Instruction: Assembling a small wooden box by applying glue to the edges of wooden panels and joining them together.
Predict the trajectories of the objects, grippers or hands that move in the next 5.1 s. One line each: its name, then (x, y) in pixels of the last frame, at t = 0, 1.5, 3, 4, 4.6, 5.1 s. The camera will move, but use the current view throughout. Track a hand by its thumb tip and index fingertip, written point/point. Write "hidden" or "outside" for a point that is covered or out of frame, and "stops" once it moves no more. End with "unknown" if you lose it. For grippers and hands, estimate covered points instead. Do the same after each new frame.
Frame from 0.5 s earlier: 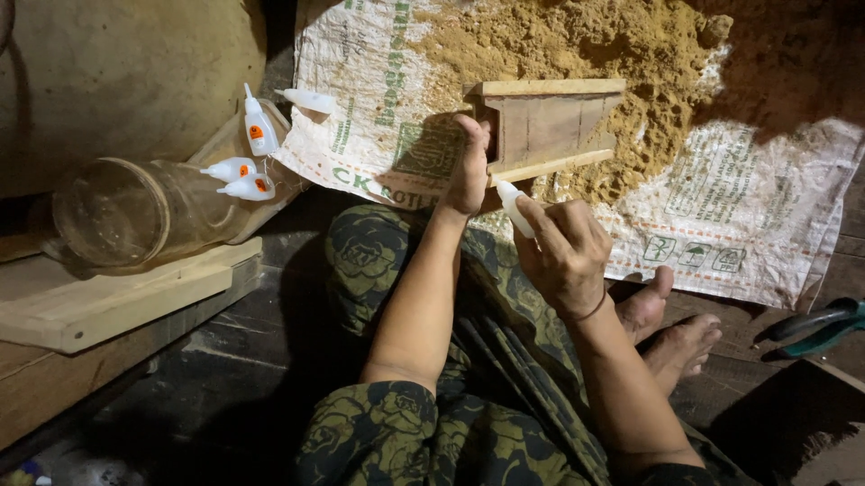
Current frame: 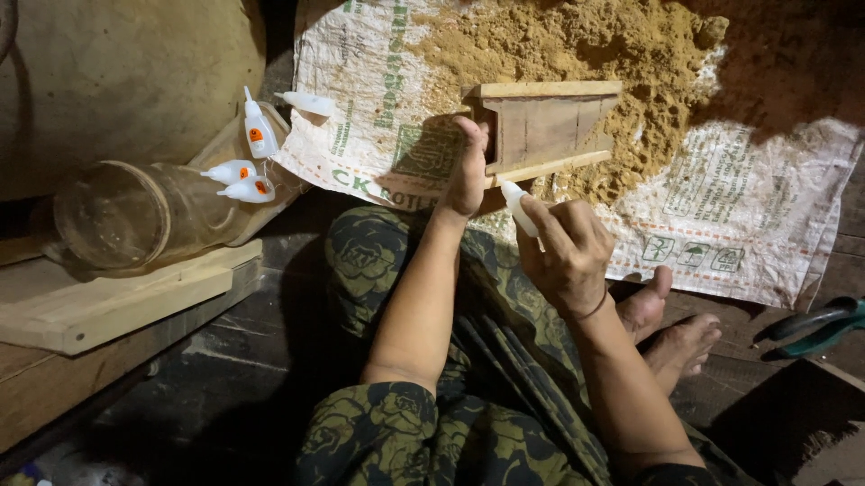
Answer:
small white glue bottle: (522, 211) (573, 193) (588, 195) (613, 188) (632, 186) (592, 194)
left hand: (463, 118)/(482, 114) (457, 111)/(481, 104) (461, 113)/(479, 106) (458, 117)/(470, 107) (458, 106)/(478, 96) (463, 92)/(479, 80)
right hand: (525, 215)/(525, 205) (574, 196)/(578, 186) (587, 195)/(593, 187) (607, 186)/(616, 179) (629, 183)/(636, 178) (590, 193)/(597, 190)

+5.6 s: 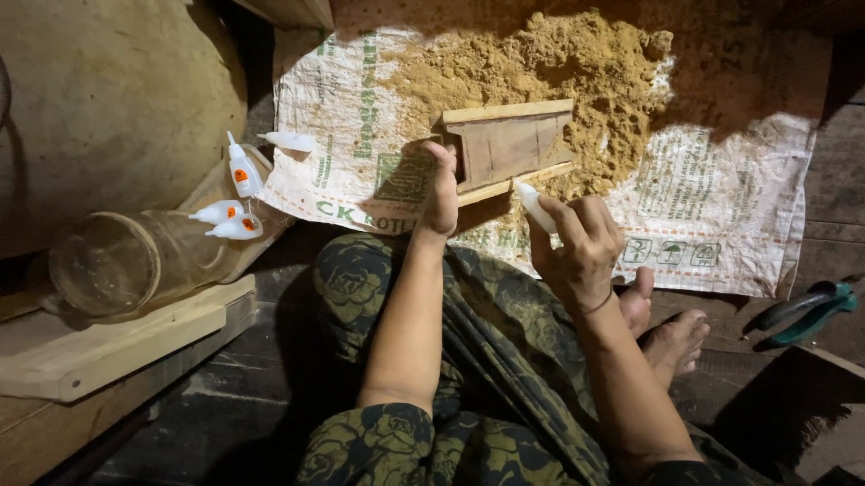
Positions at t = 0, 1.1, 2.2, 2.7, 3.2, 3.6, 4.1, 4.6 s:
small tapered wooden box: (508, 149) (422, 92) (561, 177) (583, 168) (513, 171) (514, 172) (541, 193) (562, 178)
small white glue bottle: (537, 208) (723, 186) (715, 209) stops
left hand: (426, 138)/(449, 130) (441, 143)/(430, 143) (525, 222)/(514, 229) (503, 176)/(503, 168) (468, 181)/(437, 114) (522, 188)/(479, 108) (520, 193)/(500, 116) (521, 189)/(517, 102)
right hand: (537, 209)/(541, 203) (710, 192)/(732, 190) (644, 160)/(617, 169) (632, 183)/(632, 176) (562, 186)/(555, 173) (546, 192)/(542, 183) (586, 178)/(579, 164) (628, 151)/(621, 154)

